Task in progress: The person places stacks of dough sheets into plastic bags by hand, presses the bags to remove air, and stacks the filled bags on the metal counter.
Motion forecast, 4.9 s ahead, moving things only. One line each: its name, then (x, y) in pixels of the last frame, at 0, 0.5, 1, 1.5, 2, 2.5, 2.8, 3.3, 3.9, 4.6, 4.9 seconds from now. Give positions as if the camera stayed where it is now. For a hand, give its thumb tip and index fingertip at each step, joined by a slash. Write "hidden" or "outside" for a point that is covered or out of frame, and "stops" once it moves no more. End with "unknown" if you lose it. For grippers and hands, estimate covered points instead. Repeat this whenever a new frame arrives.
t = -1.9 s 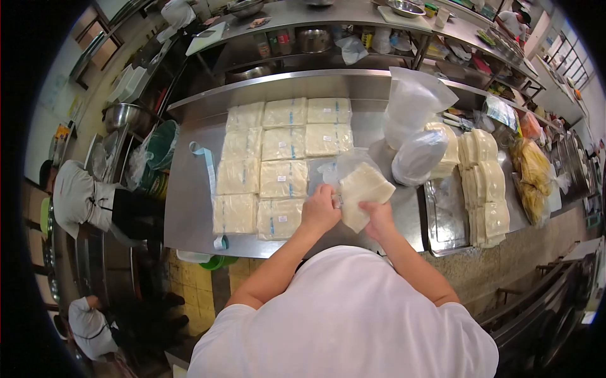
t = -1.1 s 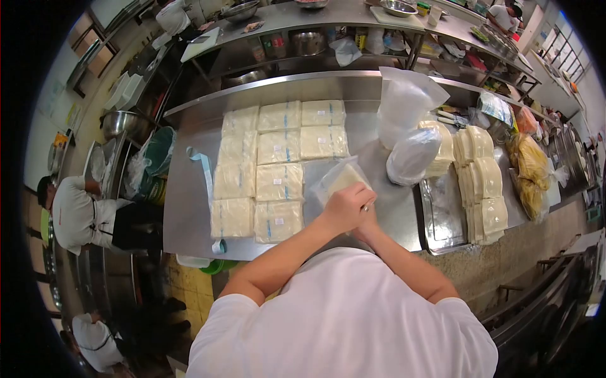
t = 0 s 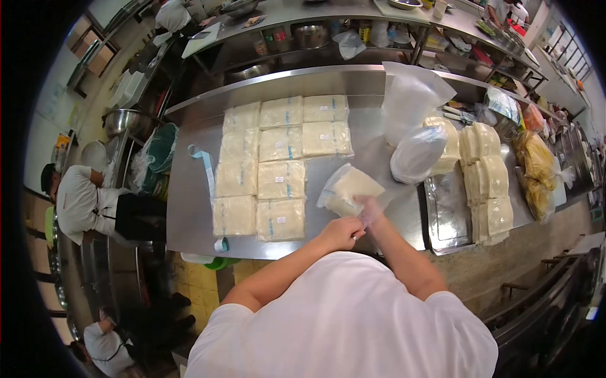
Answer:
stack of dough sheets: (354, 190) (341, 190) (336, 197) (349, 186) (354, 190) (354, 196) (353, 202) (366, 184) (353, 191) (353, 200) (357, 183)
clear plastic bag: (351, 192) (339, 193) (335, 199) (349, 188) (354, 192) (356, 197) (355, 203) (368, 187) (357, 193) (358, 201) (365, 189)
left hand: (359, 232)/(356, 232) (363, 201)/(362, 196) (369, 208)/(370, 205) (355, 228)/(349, 220) (359, 231)/(358, 231) (336, 197)/(330, 196) (327, 202)/(330, 210) (364, 227)/(354, 225) (339, 194)/(335, 193) (327, 201)/(328, 209) (315, 203)/(315, 209)
right hand: (355, 196)/(352, 196) (339, 200)/(334, 201) (344, 202)/(338, 205) (351, 185)/(342, 187) (360, 188)/(354, 187) (363, 194)/(353, 191) (372, 197)/(356, 193) (368, 181)/(360, 188) (371, 182)/(349, 182) (385, 189)/(358, 188) (374, 180)/(360, 178)

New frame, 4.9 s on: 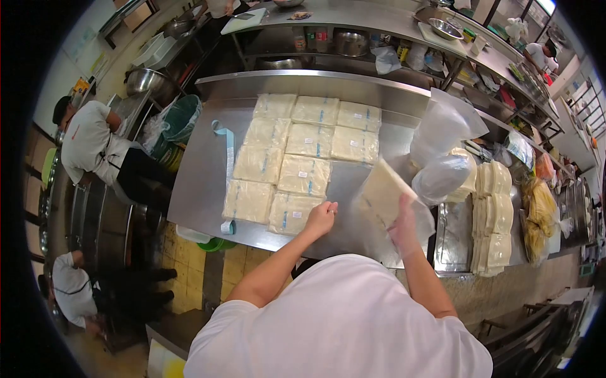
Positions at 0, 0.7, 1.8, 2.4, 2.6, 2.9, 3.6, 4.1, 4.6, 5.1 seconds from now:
stack of dough sheets: (386, 194) (362, 200) (366, 200) (370, 201) (373, 202) (376, 205) (374, 207) (374, 207) (372, 207) (367, 210)
clear plastic bag: (390, 200) (364, 204) (368, 204) (371, 208) (374, 208) (377, 212) (380, 213) (376, 219) (374, 212) (367, 214)
left hand: (336, 205)/(333, 211) (363, 231)/(362, 230) (373, 237)/(375, 238) (366, 224)/(367, 219) (358, 213)/(361, 200) (365, 213)/(367, 198) (395, 241)/(395, 224) (376, 248)/(369, 243) (369, 228)/(369, 225) (362, 220)/(363, 214)
right hand: (402, 194)/(386, 190) (360, 208)/(367, 189) (360, 203)/(369, 185) (364, 220)/(374, 199) (364, 220)/(375, 199) (381, 244)/(392, 227) (412, 240)/(415, 226) (406, 231)/(408, 221) (388, 227)/(385, 219) (377, 224)/(376, 215)

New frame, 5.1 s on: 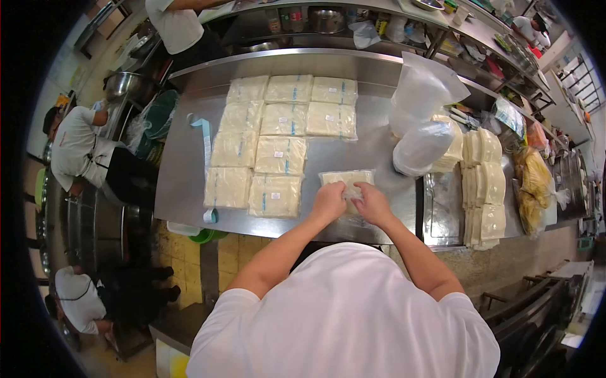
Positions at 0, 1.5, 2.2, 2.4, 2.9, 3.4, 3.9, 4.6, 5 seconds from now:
left hand: (342, 196)/(342, 190) (346, 184)/(347, 182) (344, 184)/(344, 182) (344, 186)/(343, 185) (329, 200)/(329, 197) (321, 209)/(324, 208) (305, 225)/(307, 229) (326, 215)/(317, 211) (317, 234)/(318, 233)
right hand: (357, 199)/(356, 189) (354, 179)/(358, 180) (351, 181)/(354, 181) (352, 181)/(355, 182) (363, 188)/(359, 167) (371, 209)/(366, 194) (370, 209)/(368, 196) (372, 213)/(374, 201) (369, 230)/(372, 222)

